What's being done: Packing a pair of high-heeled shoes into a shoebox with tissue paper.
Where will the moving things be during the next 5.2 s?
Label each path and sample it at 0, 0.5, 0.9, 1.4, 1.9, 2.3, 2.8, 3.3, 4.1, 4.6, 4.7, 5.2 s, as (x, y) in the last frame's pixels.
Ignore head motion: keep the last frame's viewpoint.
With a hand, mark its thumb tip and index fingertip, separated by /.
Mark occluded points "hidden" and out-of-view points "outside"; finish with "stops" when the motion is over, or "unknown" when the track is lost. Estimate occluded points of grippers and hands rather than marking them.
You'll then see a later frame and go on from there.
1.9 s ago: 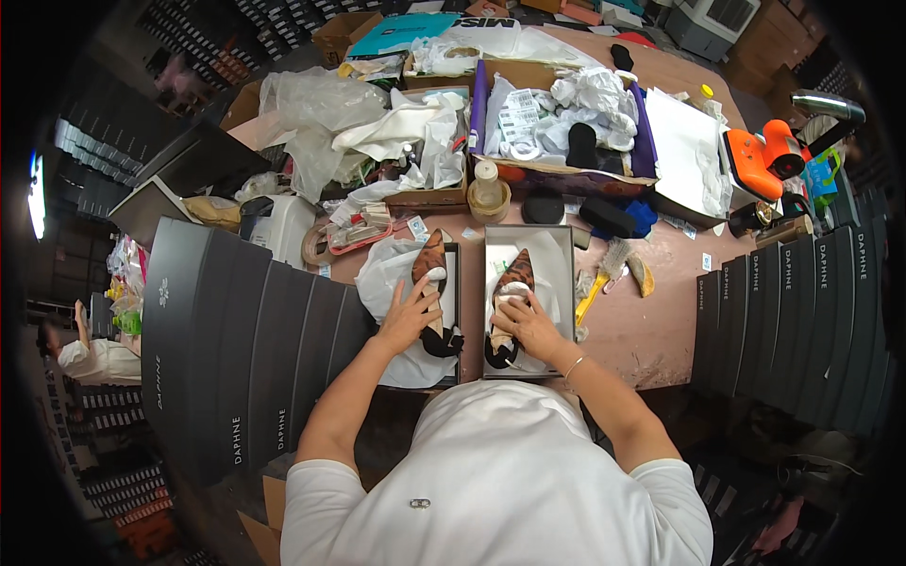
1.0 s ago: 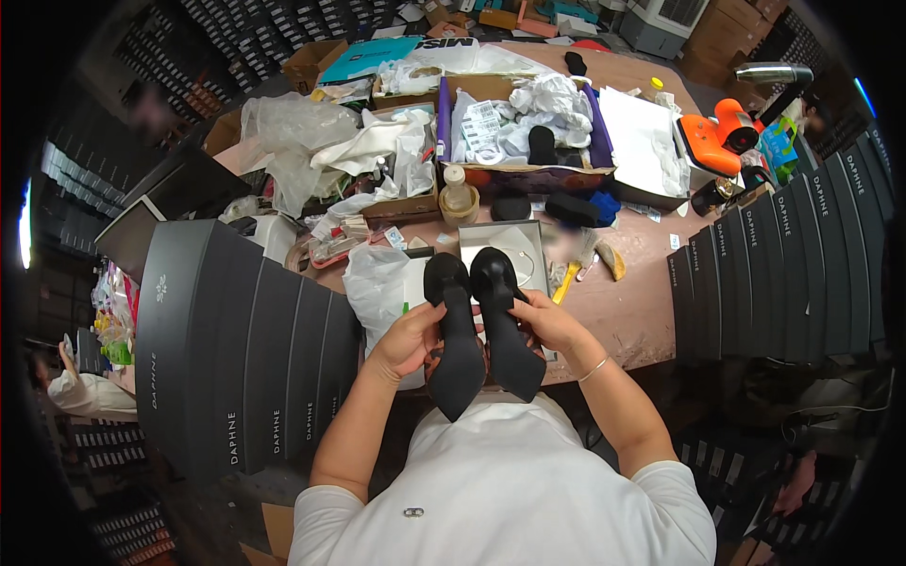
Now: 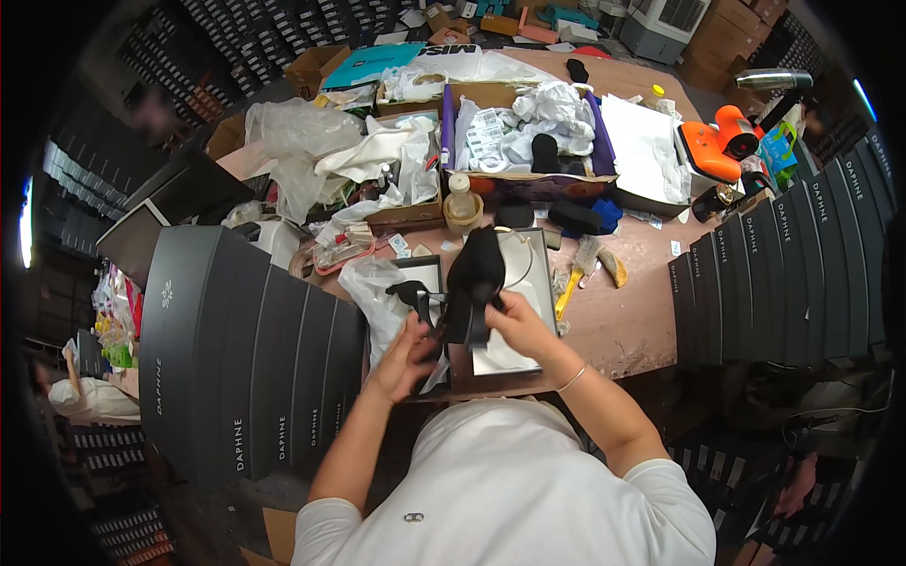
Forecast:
patterned high-heeled shoe with black sole: (474, 283) (446, 361) (542, 352) (641, 336) (536, 346) (529, 347) (529, 353) (534, 318) (446, 314) (493, 309) stops
patterned high-heeled shoe with black sole: (422, 320) (428, 316) (428, 316) (428, 316) (428, 316) (428, 316) (428, 316) (428, 316) (423, 314) (420, 314) (422, 317) (478, 384)
white tissue shoe bag: (521, 290) (521, 290) (521, 290) (562, 291) (514, 294) (486, 305) (532, 286) (544, 321) (432, 271) (492, 313) (493, 307) (488, 306)
left hand: (409, 321)/(428, 317) (418, 334)/(416, 311) (520, 295)/(517, 278) (510, 268)/(500, 280) (452, 349)/(447, 302) (482, 309)/(485, 295) (519, 352)/(538, 333) (513, 388)/(540, 377) (433, 318)/(421, 293) (441, 335)/(417, 315) (436, 344)/(418, 327) (454, 400)/(468, 384)
right hand: (476, 311)/(468, 312) (524, 359)/(502, 336) (537, 417)/(543, 355) (687, 369)/(633, 356) (547, 358)/(525, 339) (566, 363)/(518, 356) (536, 331)/(521, 316) (529, 317)/(530, 292) (507, 385)/(494, 358) (496, 342)/(508, 316) (490, 346)/(502, 312) (509, 374)/(496, 357)

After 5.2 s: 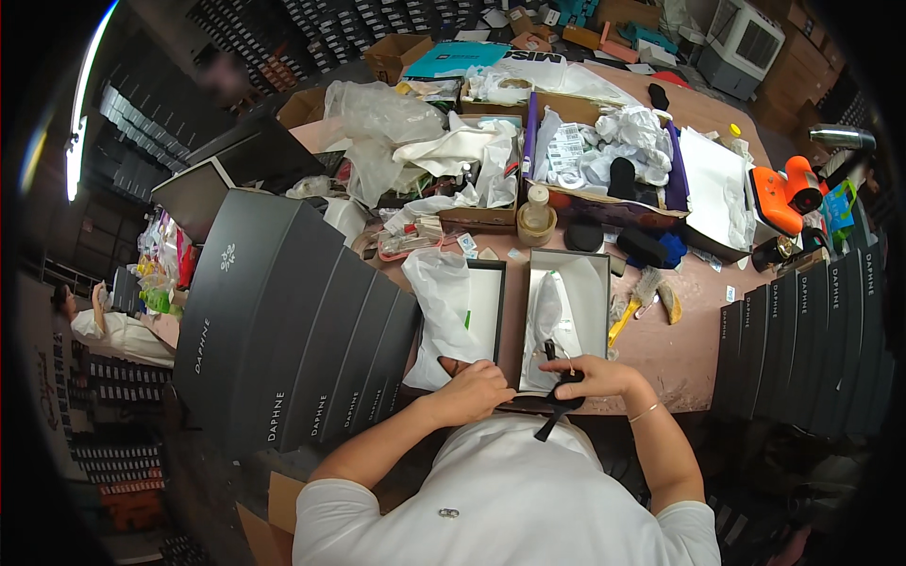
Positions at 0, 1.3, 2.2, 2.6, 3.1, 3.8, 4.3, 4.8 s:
patterned high-heeled shoe with black sole: (521, 396) (528, 378) (581, 343) (584, 340) (566, 349) (572, 316) (656, 336) (594, 312)
white tissue shoe bag: (548, 323) (548, 323) hidden hidden hidden hidden (564, 336) (540, 359)
white tissue shoe bag: (440, 314) (471, 377) (584, 299) (593, 330) (571, 331) (571, 329) (656, 342) (596, 317)
left hand: (495, 408)/(512, 395) (464, 353)/(460, 339) (583, 406)/(610, 395) (583, 430)/(610, 422) (542, 370)/(544, 350) (556, 301)/(559, 254) (604, 307)/(600, 285) (548, 350)/(553, 345)
right hand: (555, 392)/(544, 372) (579, 366)/(551, 371) (602, 356)/(587, 337) (579, 366)/(595, 336) (551, 380)/(557, 347) (599, 332)/(580, 318) (662, 346)/(657, 331) (602, 309)/(606, 293)

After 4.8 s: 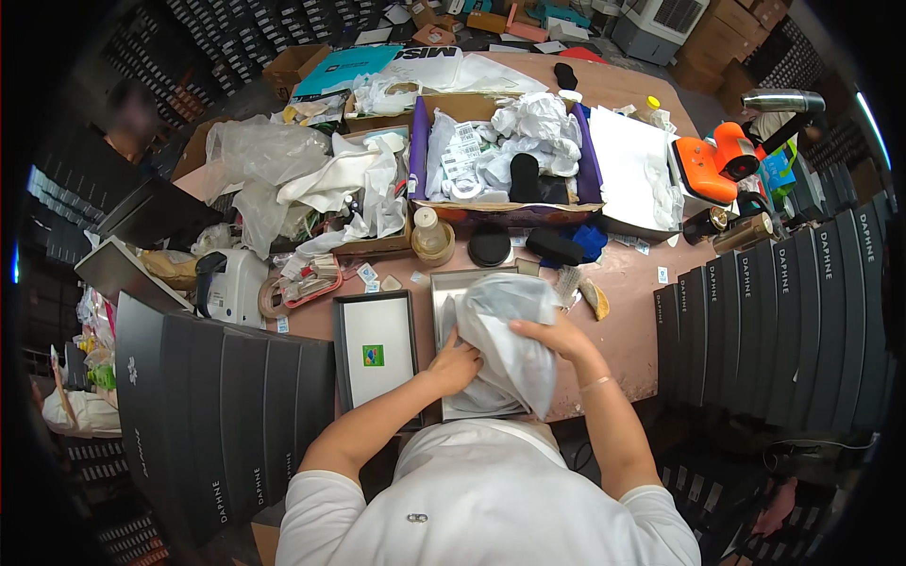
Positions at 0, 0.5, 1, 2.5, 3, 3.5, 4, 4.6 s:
patterned high-heeled shoe with black sole: (510, 328) (486, 341) hidden hidden hidden hidden hidden hidden
white tissue shoe bag: (464, 379) (458, 362) hidden hidden hidden hidden hidden hidden
white tissue shoe bag: (510, 337) (482, 338) hidden hidden hidden hidden hidden hidden
gray shoebox base: (477, 344) (477, 344) (490, 366) (660, 383) (633, 329) stops
gray DAPHNE shoebox lid: (377, 359) (377, 361) (497, 355) (653, 378) (641, 324) stops
closed gray DAPHNE shoebox: (166, 417) (166, 417) (166, 417) (166, 417) (166, 417) (173, 415) (432, 378) (441, 369)
yellow-handled brush: (566, 287) (566, 287) (566, 287) (566, 287) (529, 302) (520, 303) (520, 303) (528, 301)
small tan wooden brush: (593, 299) (593, 299) (593, 299) (583, 295) (570, 316) stops
left hand: (471, 370)/(476, 363) (424, 390)/(416, 383) (439, 398)/(430, 373) (592, 322)/(600, 307) (514, 361)/(517, 335) (136, 450)/(142, 435) (414, 430)/(403, 417) (429, 410)/(418, 398)
right hand: (515, 328)/(520, 305) (493, 344)/(492, 314) (521, 352)/(531, 329) (671, 416)/(700, 380) (600, 352)/(609, 323) (276, 444)/(263, 375) (478, 409)/(474, 379) (515, 306)/(513, 294)

